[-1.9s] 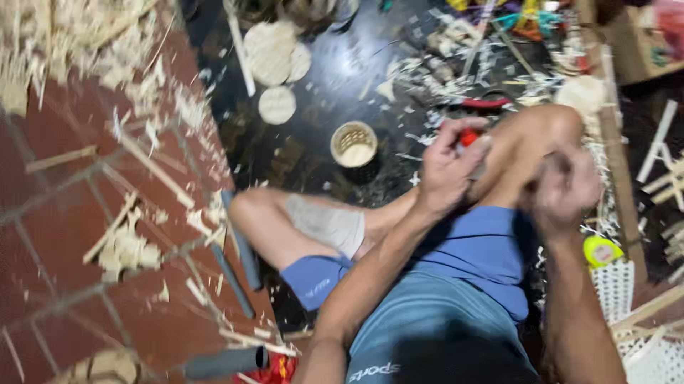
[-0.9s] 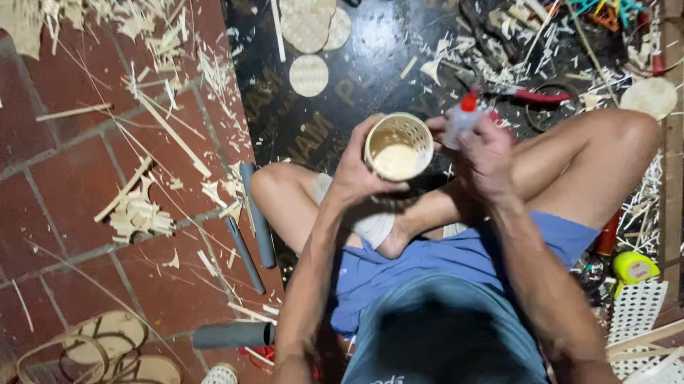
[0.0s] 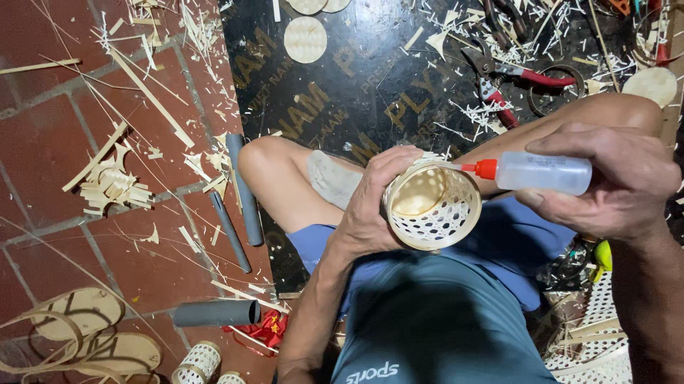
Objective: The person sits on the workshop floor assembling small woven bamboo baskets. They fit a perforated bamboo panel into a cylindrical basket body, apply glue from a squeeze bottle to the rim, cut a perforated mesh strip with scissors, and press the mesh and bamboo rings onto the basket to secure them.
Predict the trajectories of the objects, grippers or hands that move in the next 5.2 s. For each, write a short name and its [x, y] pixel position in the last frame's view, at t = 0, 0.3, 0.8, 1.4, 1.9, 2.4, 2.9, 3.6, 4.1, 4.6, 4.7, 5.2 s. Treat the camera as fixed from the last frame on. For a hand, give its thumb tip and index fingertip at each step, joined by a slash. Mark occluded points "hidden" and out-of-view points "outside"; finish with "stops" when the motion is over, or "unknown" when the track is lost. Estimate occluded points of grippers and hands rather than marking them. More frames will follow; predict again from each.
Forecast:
small woven bamboo basket: [432, 203] [435, 203] [439, 207] [440, 203] [442, 201] [363, 131] [389, 114] [397, 189] [398, 193] [377, 182] stops
glue squeeze bottle with red cap: [532, 173] [536, 177] [543, 184] [533, 201] [532, 199] [512, 93] [499, 86] [541, 165] [551, 172] [539, 225] stops
left hand: [439, 245]/[411, 160] [442, 241]/[416, 160] [445, 240]/[419, 165] [443, 227]/[426, 169] [443, 222]/[421, 168] [375, 174]/[342, 90] [408, 172]/[358, 79] [406, 206]/[344, 154] [406, 204]/[347, 154] [376, 183]/[320, 151] [379, 182]/[323, 150] [385, 183]/[324, 154]
right hand: [524, 183]/[541, 143] [529, 190]/[547, 149] [533, 196]/[553, 157] [523, 210]/[541, 174] [527, 206]/[541, 168] [505, 105]/[495, 86] [528, 109]/[503, 93] [531, 169]/[559, 134] [541, 171]/[564, 144] [535, 224]/[555, 193] [530, 222]/[551, 190] [522, 218]/[547, 187]

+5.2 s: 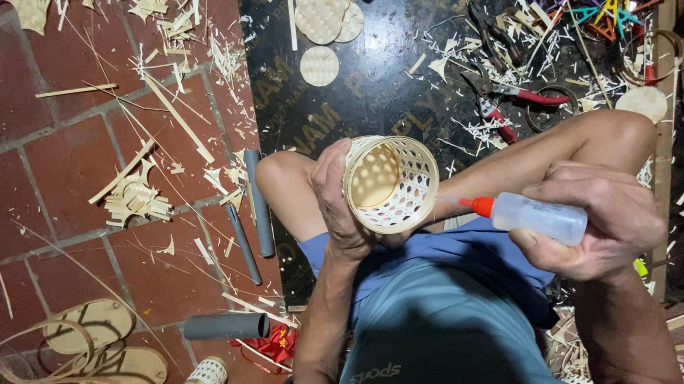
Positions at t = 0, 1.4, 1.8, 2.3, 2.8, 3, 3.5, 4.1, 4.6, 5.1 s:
small woven bamboo basket: [390, 185] [421, 184] [438, 188] [437, 190] [414, 198] [426, 207] [438, 258] [441, 255] [444, 245] [428, 244]
glue squeeze bottle with red cap: [531, 218] [523, 231] [504, 225] [512, 226] [576, 214] [563, 219] [469, 249] [464, 250] [470, 253] [435, 263]
left hand: [393, 186]/[340, 157] [438, 206]/[377, 152] [454, 213]/[396, 152] [456, 222]/[394, 154] [430, 222]/[379, 152] [436, 232]/[392, 158] [434, 267]/[427, 203] [442, 278]/[430, 201] [446, 256]/[425, 201] [443, 253]/[412, 200]
right hand: [518, 213]/[538, 185] [513, 234]/[530, 198] [495, 223]/[511, 193] [509, 224]/[522, 194] [585, 237]/[583, 191] [541, 235]/[543, 195] [463, 239]/[462, 212] [492, 246]/[472, 230] [501, 264]/[480, 237] [464, 262]/[437, 250]

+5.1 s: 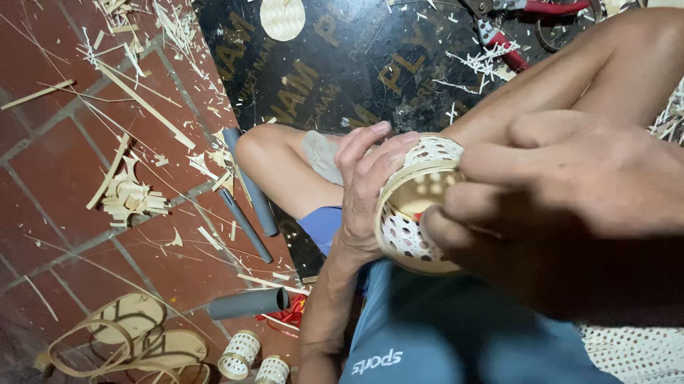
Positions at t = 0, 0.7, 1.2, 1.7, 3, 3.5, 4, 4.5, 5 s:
small woven bamboo basket: [425, 205] [416, 214] [369, 132] [372, 111] [368, 120] [362, 123] [340, 123] [341, 125] [381, 114]
glue squeeze bottle with red cap: [436, 226] [492, 167] [539, 116] [440, 139] [486, 96] [495, 85] [490, 107] [471, 118] [408, 146]
left hand: [446, 210]/[398, 156] [445, 206]/[409, 147] [345, 158]/[383, 110] [321, 136]/[396, 99] [318, 148]/[396, 104] [312, 150]/[378, 104] [301, 162]/[357, 105] [307, 166]/[350, 109] [333, 137]/[398, 105]
right hand: [471, 219]/[436, 210] [455, 209]/[452, 199] [542, 148]/[506, 94] [466, 158]/[452, 118] [488, 131]/[489, 74] [495, 109]/[507, 53] [491, 127]/[493, 79] [475, 136]/[481, 94] [425, 161]/[424, 116]

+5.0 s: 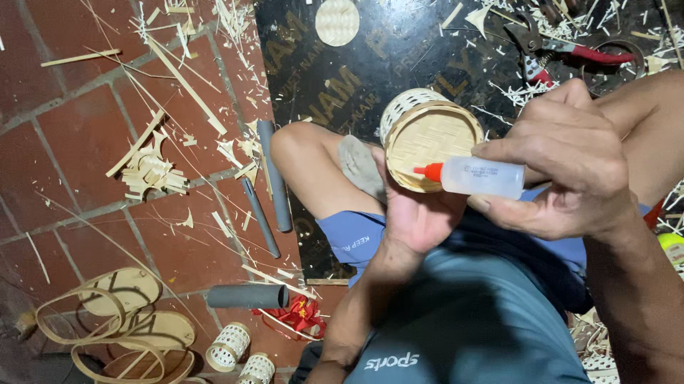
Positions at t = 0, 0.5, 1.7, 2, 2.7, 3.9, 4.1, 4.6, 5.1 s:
small woven bamboo basket: [430, 139] [406, 136] hidden hidden [203, 249] [186, 327] [186, 327] hidden hidden
glue squeeze bottle with red cap: [476, 176] [468, 163] outside outside hidden outside stops
left hand: [373, 151]/[441, 132] [355, 155]/[415, 122] unknown
right hand: [475, 191]/[483, 149] [480, 177]/[485, 140] outside outside [414, 144]/[385, 114] [542, 70]/[538, 75] [555, 23]/[556, 19] outside outside

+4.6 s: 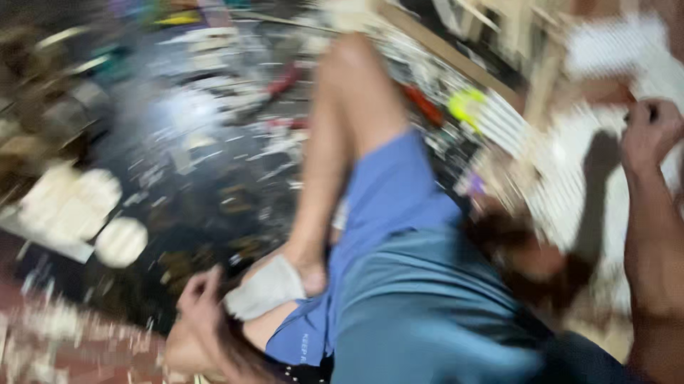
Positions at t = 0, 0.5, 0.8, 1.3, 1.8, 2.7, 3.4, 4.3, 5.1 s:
perforated woven mesh strip: hidden hidden hidden [590, 91] [280, 80] [164, 256] [152, 279] [209, 195] [182, 282]
large dark metal scissors: hidden hidden hidden hidden hidden hidden hidden [480, 146] [331, 138]
left hand: [216, 269]/[218, 276] [194, 284]/[200, 297] [202, 285]/[205, 292] [207, 268]/[203, 271] [234, 187]/[235, 171] [213, 191]/[217, 188] [214, 203]/[218, 197] [277, 131]/[284, 126] [236, 198]/[232, 190]
right hand: [643, 113]/[635, 114] [586, 175]/[619, 187] [549, 170]/[612, 178] [617, 81]/[622, 71] [308, 60]/[289, 48] [267, 102]/[256, 70] [466, 66]/[469, 67] [475, 173]/[479, 174] [344, 177]/[337, 183]

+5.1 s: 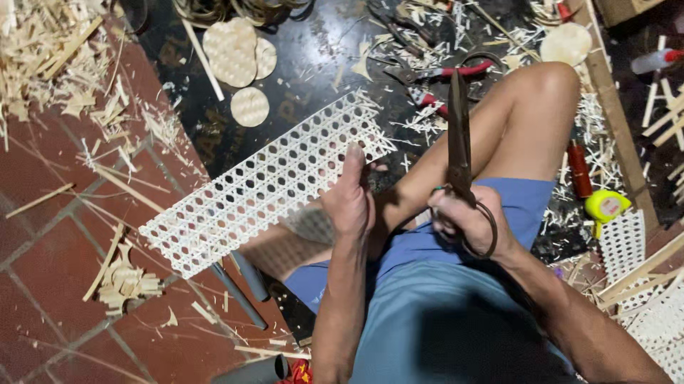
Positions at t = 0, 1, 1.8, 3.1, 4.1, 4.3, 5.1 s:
perforated woven mesh strip: [267, 183] [269, 201] [290, 196] [303, 182] [327, 165] [324, 168] [333, 158]
large dark metal scissors: [462, 165] [404, 168] [407, 163] [510, 168] hidden hidden hidden
left hand: [353, 153]/[354, 145] [364, 147]/[385, 165] [377, 163]/[372, 152] [372, 160]/[372, 155] [377, 182]/[372, 167] [341, 175]/[351, 164] [327, 177]/[337, 158]
right hand: [447, 204]/[432, 203] [416, 207]/[392, 188] [405, 196]/[399, 185] [507, 186]/[499, 176] [429, 138]/[423, 145] [416, 135]/[413, 140] [408, 147]/[404, 153]

